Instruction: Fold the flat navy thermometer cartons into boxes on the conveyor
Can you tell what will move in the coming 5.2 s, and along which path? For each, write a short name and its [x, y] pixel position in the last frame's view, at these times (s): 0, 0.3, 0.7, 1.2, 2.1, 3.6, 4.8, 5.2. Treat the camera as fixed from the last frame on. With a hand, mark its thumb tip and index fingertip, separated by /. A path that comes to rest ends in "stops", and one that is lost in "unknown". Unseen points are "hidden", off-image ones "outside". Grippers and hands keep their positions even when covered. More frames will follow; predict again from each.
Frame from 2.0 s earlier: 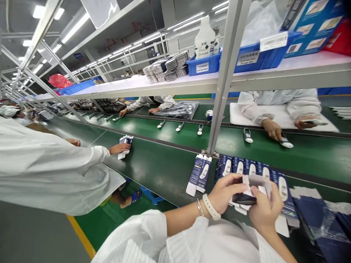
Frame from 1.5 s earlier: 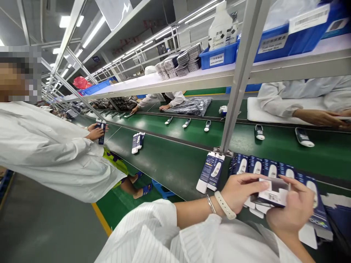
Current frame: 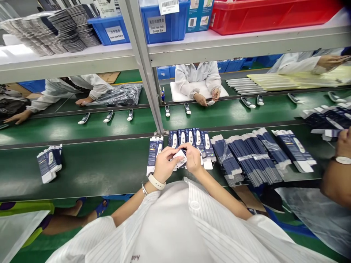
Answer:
navy thermometer carton: [180, 157] [181, 157] [185, 156] [195, 156] [183, 156] [196, 139] stops
navy thermometer carton: [155, 152] [155, 152] [155, 152] [155, 152] [155, 152] [155, 146] [171, 155] [177, 149]
right hand: [188, 150]/[178, 150] [189, 148]/[179, 149] [190, 147]/[180, 149] [196, 144]/[184, 145] [194, 142]/[182, 148] [196, 138]/[201, 131] [175, 145]/[174, 152] [176, 149]/[178, 140]

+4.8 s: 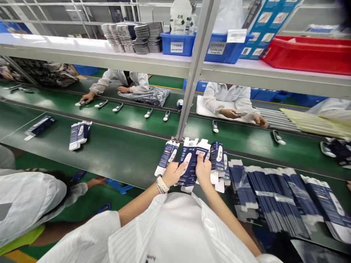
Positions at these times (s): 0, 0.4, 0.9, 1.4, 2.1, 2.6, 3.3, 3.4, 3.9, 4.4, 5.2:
navy thermometer carton: [192, 162] [204, 160] [212, 172] [214, 173] [214, 174] [217, 175] [224, 177] [225, 177] [206, 152] [215, 153] [214, 149]
navy thermometer carton: [167, 157] [167, 157] [167, 157] [167, 157] [167, 157] [167, 157] [167, 157] [167, 157] [167, 157] [167, 157] [192, 160]
right hand: [201, 153]/[195, 160] [203, 157]/[204, 150] [207, 163]/[211, 156] [208, 168]/[223, 159] [224, 169]/[214, 155] [228, 170]/[216, 156] [235, 168]/[222, 156] [237, 167]/[223, 155] [231, 152]/[232, 151] [224, 158]/[226, 158] [200, 159]/[198, 150]

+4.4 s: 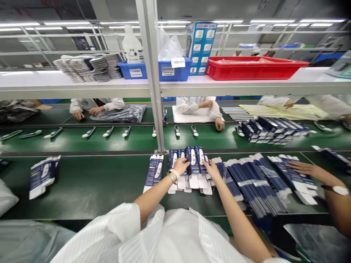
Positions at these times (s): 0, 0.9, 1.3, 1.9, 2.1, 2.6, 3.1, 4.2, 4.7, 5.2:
navy thermometer carton: [154, 172] [175, 171] [171, 164] [167, 162] [179, 159] [185, 163] [187, 167] [204, 167] [204, 166] [206, 155]
left hand: [188, 161]/[186, 159] [172, 184]/[158, 166] [177, 187]/[174, 179] [174, 178]/[172, 166] [176, 179]/[170, 162] [174, 167]/[177, 161] [174, 167]/[175, 162] [181, 180]/[180, 173] [182, 178]/[181, 173] [182, 186]/[174, 165]
right hand: [203, 161]/[206, 160] [178, 170]/[176, 161] unknown

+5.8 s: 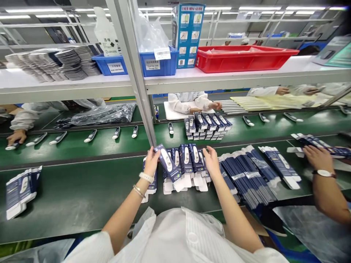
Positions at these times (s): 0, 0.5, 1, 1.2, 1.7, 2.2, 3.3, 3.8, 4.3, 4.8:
navy thermometer carton: [168, 163] [177, 156] [181, 157] stops
navy thermometer carton: [149, 178] [149, 178] [149, 178] [149, 178] [146, 170] [171, 168] [179, 162] [179, 172] [173, 182] [175, 190]
left hand: [159, 151]/[154, 146] [181, 156]/[176, 156] [182, 158]/[178, 153] [163, 158]/[156, 154] [154, 176]/[140, 169] [176, 188]/[167, 162] [178, 177]/[177, 168] [177, 180]/[172, 162] [168, 178]/[169, 168] [173, 198]/[177, 188]

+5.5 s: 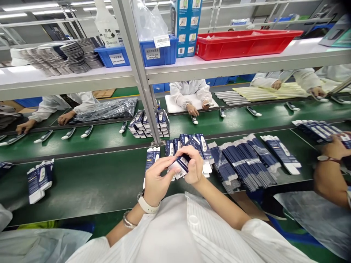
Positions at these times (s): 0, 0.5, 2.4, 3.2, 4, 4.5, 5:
navy thermometer carton: [180, 165] [185, 171] [177, 146] [178, 134] stops
navy thermometer carton: [152, 159] [152, 159] [152, 159] [153, 158] [144, 156] [154, 148] [169, 137]
left hand: [179, 169]/[177, 160] [181, 166]/[182, 158] [176, 144]/[176, 146] [157, 165]/[145, 158] [147, 155]/[146, 154] unknown
right hand: [192, 161]/[180, 151] [199, 158]/[188, 149] [200, 142]/[202, 141] [204, 134]/[207, 134] unknown

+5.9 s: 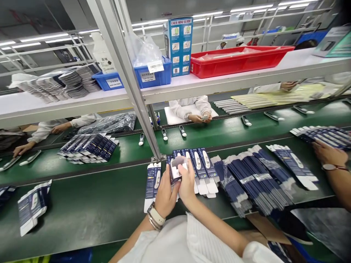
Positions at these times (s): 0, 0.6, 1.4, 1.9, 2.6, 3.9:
navy thermometer carton: [178, 169] [173, 186] [170, 192] [172, 191] [176, 184] [172, 167]
left hand: [177, 182]/[171, 166] [169, 185]/[169, 172] [167, 196]/[166, 186] [171, 194]/[169, 184] [181, 201]/[165, 172] [159, 172]/[150, 170]
right hand: [179, 165]/[178, 159] [184, 178]/[180, 166] [185, 185]/[172, 168] [186, 186]/[168, 175] [196, 168]/[176, 164] [209, 157]/[209, 160]

